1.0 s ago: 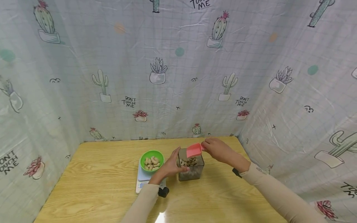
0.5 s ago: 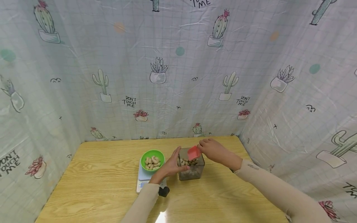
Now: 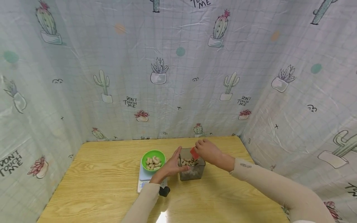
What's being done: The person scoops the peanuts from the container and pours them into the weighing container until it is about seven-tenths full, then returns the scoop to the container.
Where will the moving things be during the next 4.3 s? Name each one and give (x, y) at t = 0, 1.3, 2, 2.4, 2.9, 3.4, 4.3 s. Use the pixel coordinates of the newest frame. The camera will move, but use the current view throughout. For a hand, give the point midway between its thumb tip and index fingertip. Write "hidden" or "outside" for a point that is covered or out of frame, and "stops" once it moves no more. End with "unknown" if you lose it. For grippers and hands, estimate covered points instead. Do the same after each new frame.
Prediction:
red plastic scoop: (195, 153) (189, 159) (190, 161) (191, 160) (193, 157) (196, 152) (195, 143)
right hand: (199, 151) (192, 158) (193, 159) (195, 159) (199, 157) (202, 152) (202, 143)

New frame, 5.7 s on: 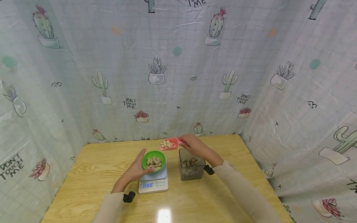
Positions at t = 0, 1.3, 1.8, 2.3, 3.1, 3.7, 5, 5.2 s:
red plastic scoop: (171, 144) (161, 156) (160, 153) (163, 149) (172, 144) (188, 147) (193, 156) (192, 156)
left hand: (149, 159) (150, 161) (150, 161) (149, 161) (152, 152) (163, 149) (184, 157) (184, 158)
right hand: (177, 143) (166, 153) (164, 150) (169, 147) (179, 143) (194, 146) (198, 153) (196, 153)

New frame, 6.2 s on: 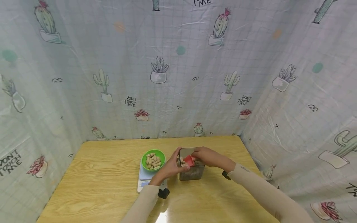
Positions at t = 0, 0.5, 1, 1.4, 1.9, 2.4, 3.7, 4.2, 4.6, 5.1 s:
red plastic scoop: (189, 161) (191, 159) (193, 158) (195, 153) (194, 146) (189, 142) (168, 151) (163, 153) (162, 151) (164, 147)
right hand: (192, 161) (196, 158) (200, 157) (202, 154) (201, 146) (196, 142) (173, 150) (168, 150) (166, 149) (169, 145)

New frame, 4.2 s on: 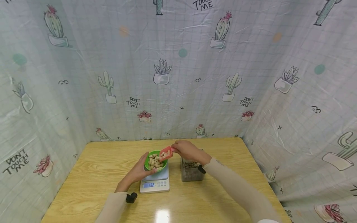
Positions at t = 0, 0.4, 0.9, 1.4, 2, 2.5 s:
red plastic scoop: (166, 154) (165, 152) (167, 148) (172, 145) (190, 146) (192, 158)
left hand: (151, 161) (151, 161) (151, 161) (149, 155) (149, 149) (158, 147)
right hand: (171, 151) (169, 150) (172, 146) (177, 144) (196, 146) (197, 156)

